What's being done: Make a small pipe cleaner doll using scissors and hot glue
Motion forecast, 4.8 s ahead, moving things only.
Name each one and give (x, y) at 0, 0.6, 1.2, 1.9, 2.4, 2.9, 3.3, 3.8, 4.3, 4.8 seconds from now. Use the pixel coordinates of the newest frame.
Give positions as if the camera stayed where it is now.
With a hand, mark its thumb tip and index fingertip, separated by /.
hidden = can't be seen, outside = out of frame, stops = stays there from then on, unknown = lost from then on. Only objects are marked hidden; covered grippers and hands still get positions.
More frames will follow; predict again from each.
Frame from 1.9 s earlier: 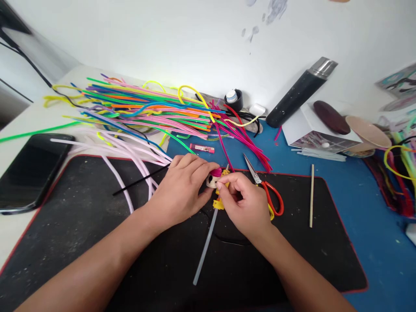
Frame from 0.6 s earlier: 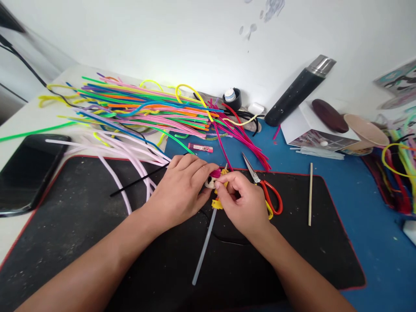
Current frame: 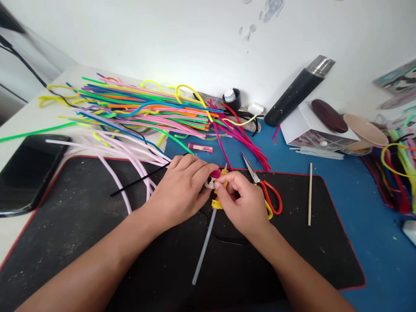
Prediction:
right hand: (219, 184)/(218, 188) (219, 184)/(218, 187) (222, 186)/(213, 185) (221, 188)/(210, 183) (222, 187)/(212, 182) (221, 189)/(210, 183) (220, 188)/(209, 182) (220, 191)/(208, 185) (220, 189)/(208, 182) (222, 189)/(211, 180)

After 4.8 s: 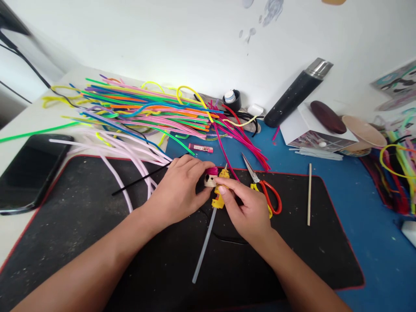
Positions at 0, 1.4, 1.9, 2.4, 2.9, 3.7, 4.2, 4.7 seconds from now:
small pink and cream pipe cleaner doll: (211, 178) (211, 177) (208, 171) (205, 166) (204, 166) stops
left hand: (209, 185)/(214, 171) (208, 184)/(214, 169) (205, 178)/(211, 164) (201, 174)/(208, 159) (199, 174)/(205, 158) stops
right hand: (222, 188)/(212, 180) (220, 191)/(209, 183) (231, 181)/(221, 179) (235, 167)/(224, 166) (230, 176)/(220, 170) (230, 182)/(220, 178) (229, 183)/(218, 180) (226, 184)/(216, 181)

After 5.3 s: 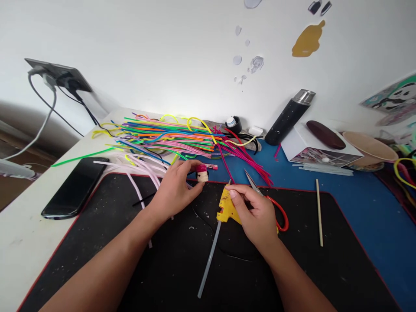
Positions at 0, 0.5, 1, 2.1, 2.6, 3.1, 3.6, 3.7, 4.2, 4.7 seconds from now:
small pink and cream pipe cleaner doll: (202, 173) (197, 166) (196, 165) (198, 167) (201, 170) (203, 172) (208, 178) stops
yellow hot glue gun: (227, 207) (227, 207) (227, 207) (238, 213) (205, 218) stops
left hand: (200, 180)/(202, 168) (197, 174)/(195, 160) (196, 173)/(194, 159) (198, 176)/(197, 161) (200, 178)/(200, 165) (202, 180)/(202, 167) (205, 185)/(211, 170) stops
right hand: (233, 191)/(225, 190) (236, 202)/(232, 199) (237, 222)/(238, 208) (243, 228)/(243, 216) (212, 233)/(211, 221) (226, 211)/(222, 208) (224, 209)/(221, 210) (224, 208)/(221, 210) (227, 199)/(224, 200) (230, 198)/(225, 197)

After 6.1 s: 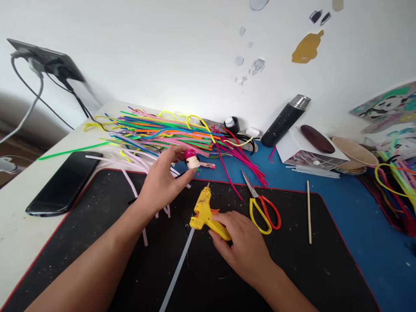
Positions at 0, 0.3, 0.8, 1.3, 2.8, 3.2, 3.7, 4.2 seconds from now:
small pink and cream pipe cleaner doll: (192, 159) (190, 157) (194, 161) (196, 163) (201, 175) (199, 169) stops
yellow hot glue gun: (205, 214) (222, 205) (246, 187) (241, 186) (262, 181) (238, 200) (234, 199) (236, 202)
left hand: (192, 167)/(190, 152) (191, 165)/(187, 150) (194, 169)/(193, 154) (195, 172)/(194, 156) (199, 183)/(201, 169) (198, 178)/(199, 163) stops
right hand: (215, 229)/(211, 223) (226, 221)/(228, 202) (252, 200)/(245, 199) (242, 202)/(243, 207) (252, 180)/(236, 185) (224, 206)/(217, 206) (222, 203)/(215, 205) (225, 208)/(216, 205)

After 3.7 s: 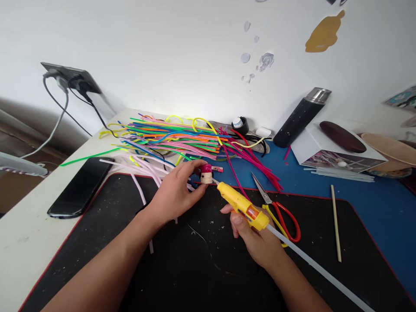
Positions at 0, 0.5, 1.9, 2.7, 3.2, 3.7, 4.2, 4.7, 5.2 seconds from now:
right hand: (229, 211)/(222, 213) (232, 217)/(223, 213) (233, 207)/(233, 229) (235, 209)/(235, 229) (237, 211)/(231, 226) stops

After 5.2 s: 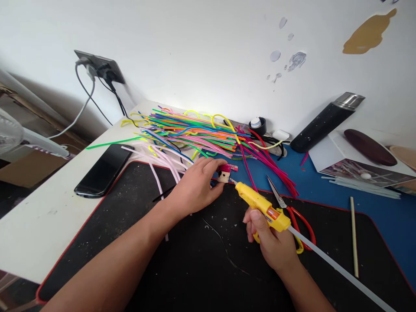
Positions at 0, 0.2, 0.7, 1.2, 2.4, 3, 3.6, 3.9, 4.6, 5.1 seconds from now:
left hand: (220, 180)/(229, 166) (220, 181)/(229, 166) (225, 183)/(231, 166) (227, 186)/(230, 168) stops
right hand: (251, 208)/(244, 225) (250, 209)/(243, 224) (253, 209)/(245, 225) (249, 209)/(247, 225) (248, 208)/(251, 228) (248, 208)/(251, 231) (248, 207)/(254, 234) stops

